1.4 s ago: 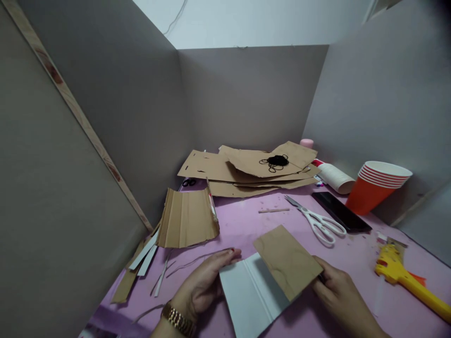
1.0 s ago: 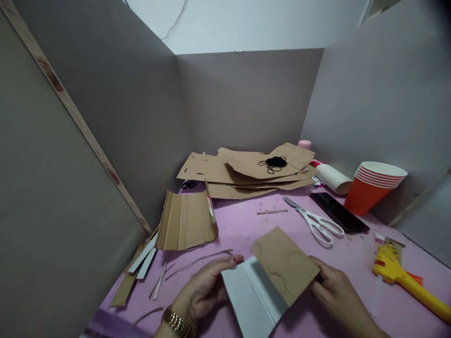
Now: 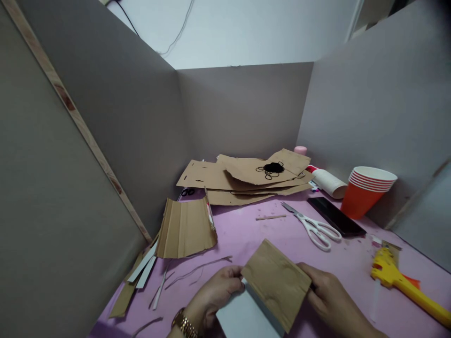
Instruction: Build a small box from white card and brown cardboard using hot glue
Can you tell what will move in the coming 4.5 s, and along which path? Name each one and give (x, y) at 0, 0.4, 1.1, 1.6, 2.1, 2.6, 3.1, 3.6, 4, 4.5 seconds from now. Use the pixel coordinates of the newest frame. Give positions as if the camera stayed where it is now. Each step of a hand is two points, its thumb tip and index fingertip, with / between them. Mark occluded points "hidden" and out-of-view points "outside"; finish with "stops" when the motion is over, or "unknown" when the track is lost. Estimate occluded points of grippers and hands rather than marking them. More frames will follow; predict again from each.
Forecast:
white creased card: (247, 317) (247, 316) (258, 307) (258, 307) (258, 307) (258, 307) (258, 307) (259, 306) (263, 306) (266, 308)
brown cardboard panel with white back: (277, 283) (274, 278) (285, 262) (288, 259) (291, 248) (290, 252) (287, 258) (287, 260) (300, 264) (317, 279)
left hand: (246, 294)/(256, 284) (252, 273)/(251, 241) (274, 245)/(276, 246) (275, 246)/(276, 244) (277, 240)/(276, 240) (277, 240)/(279, 236) (269, 246)/(266, 231) (254, 260)/(258, 266) (261, 261)/(260, 262) (265, 259)/(262, 259)
right hand: (305, 288)/(294, 289) (302, 284)/(294, 288) (292, 275)/(301, 294) (291, 273)/(295, 292) (290, 273)/(292, 291) (291, 272)/(294, 288) (292, 269)/(296, 287) (292, 270)/(296, 288) (300, 269)/(304, 289) (310, 284)/(305, 285)

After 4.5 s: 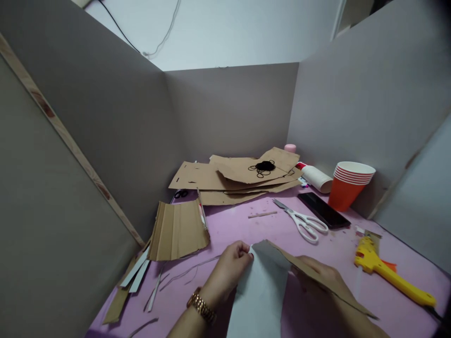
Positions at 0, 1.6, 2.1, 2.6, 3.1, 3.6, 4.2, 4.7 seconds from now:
white creased card: (258, 302) hidden hidden (281, 318) (286, 310) stops
brown cardboard panel with white back: (303, 270) hidden (297, 325) (292, 282) (287, 269) (289, 266) (288, 264) (283, 266)

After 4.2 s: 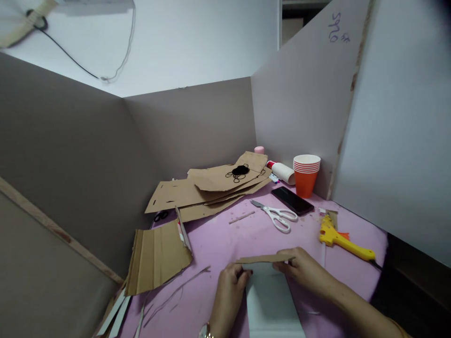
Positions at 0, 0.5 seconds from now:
right hand: (274, 263)/(279, 274) (281, 271)/(272, 269)

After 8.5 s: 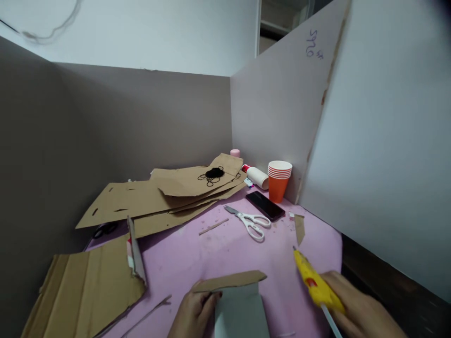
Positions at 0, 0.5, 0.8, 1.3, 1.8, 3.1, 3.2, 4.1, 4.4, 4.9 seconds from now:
white creased card: (241, 319) (242, 326) (243, 337) outside outside outside outside outside outside outside
brown cardboard panel with white back: (233, 283) (235, 282) (236, 281) (244, 286) (245, 287) (240, 285) stops
yellow hot glue gun: (317, 285) (305, 243) (312, 249) stops
right hand: (323, 300)/(312, 294) (309, 250)/(308, 245) (281, 284)/(272, 268) (262, 291)/(269, 314) (263, 293)/(274, 315) (265, 284)/(266, 304) (267, 280)/(270, 304) (265, 287)/(267, 310) (263, 293)/(261, 304) (264, 294)/(263, 307)

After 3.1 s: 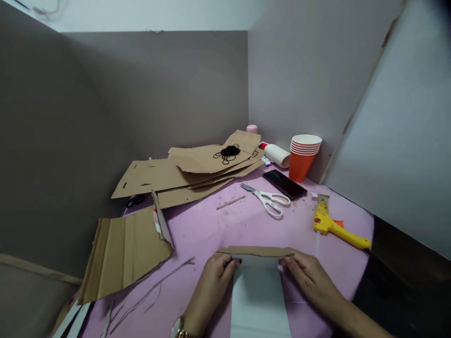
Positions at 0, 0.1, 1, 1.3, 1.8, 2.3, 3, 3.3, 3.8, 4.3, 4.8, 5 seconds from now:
left hand: (238, 260)/(242, 271) (238, 259)/(240, 272) (238, 262)/(242, 273) (238, 260)/(241, 274) (239, 259)/(242, 273) (238, 260)/(245, 264) (239, 261)/(245, 265) (239, 259)/(245, 262) (238, 260)/(245, 262) (238, 260)/(245, 262) (236, 260)/(244, 261) (236, 261)/(244, 267)
right hand: (282, 256)/(282, 274) (285, 253)/(286, 274) (282, 259)/(282, 278) (279, 264)/(277, 272) (280, 265)/(278, 275) (281, 266)/(273, 275) stops

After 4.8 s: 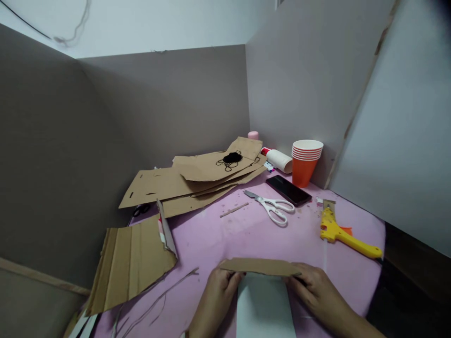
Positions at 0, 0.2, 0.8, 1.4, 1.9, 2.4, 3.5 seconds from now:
white creased card: (264, 309) (264, 309) (264, 311) (265, 312) (265, 313) (265, 321) (262, 315)
right hand: (287, 276)/(279, 286) (286, 275)/(280, 287) (287, 275)/(282, 289) (287, 276)/(280, 287) (284, 277)/(280, 290) (283, 277)/(283, 293) (279, 273)/(288, 292)

